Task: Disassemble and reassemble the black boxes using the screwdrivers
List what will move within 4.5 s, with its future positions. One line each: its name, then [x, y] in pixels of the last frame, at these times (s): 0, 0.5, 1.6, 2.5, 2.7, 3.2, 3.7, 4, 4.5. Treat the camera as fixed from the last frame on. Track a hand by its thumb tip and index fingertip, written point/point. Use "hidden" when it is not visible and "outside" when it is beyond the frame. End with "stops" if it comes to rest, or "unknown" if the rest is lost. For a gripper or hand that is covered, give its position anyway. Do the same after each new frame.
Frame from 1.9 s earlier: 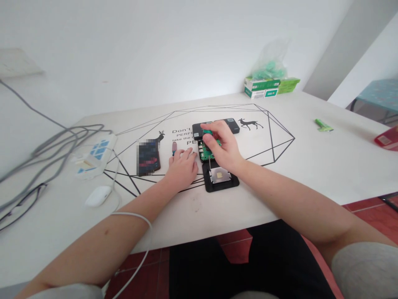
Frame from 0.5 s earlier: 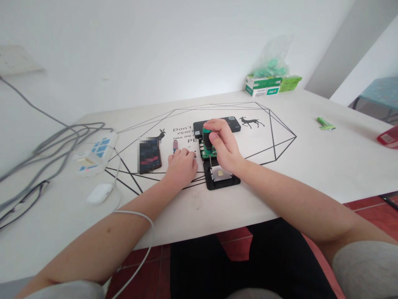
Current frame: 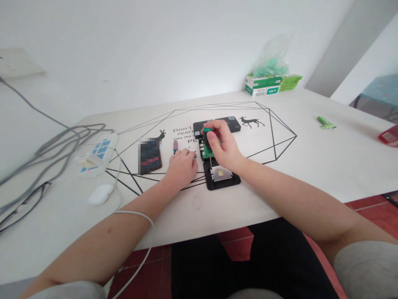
green and black screwdriver: [209, 144] [207, 134] [209, 137] [212, 133] [212, 133] [212, 134] [212, 150] [212, 153] [211, 154]
left hand: [193, 160]/[195, 157] [193, 160]/[196, 158] [196, 161]/[198, 159] [198, 160]/[199, 160] [198, 161]/[199, 161] [208, 168]/[207, 169] [212, 180]/[214, 180] stops
right hand: [208, 134]/[204, 127] [203, 139]/[208, 120] [203, 140]/[212, 125] [206, 137]/[216, 120] [206, 137]/[216, 120] [206, 139]/[211, 117] [204, 155]/[206, 135] [207, 156]/[205, 142] [203, 157]/[205, 146]

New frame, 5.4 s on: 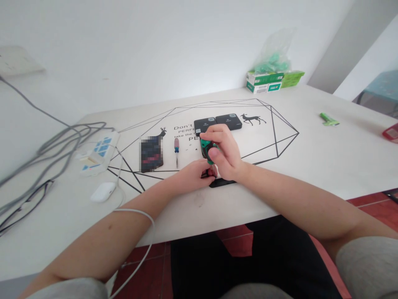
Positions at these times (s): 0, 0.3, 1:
right hand: [211, 152]/[202, 140] [207, 149]/[209, 141] [203, 151]/[212, 141]

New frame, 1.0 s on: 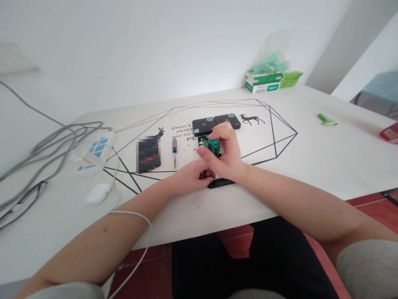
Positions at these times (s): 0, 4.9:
left hand: [210, 179]/[209, 180] [208, 163]/[202, 149]
right hand: [201, 151]/[210, 141] [213, 137]/[204, 137]

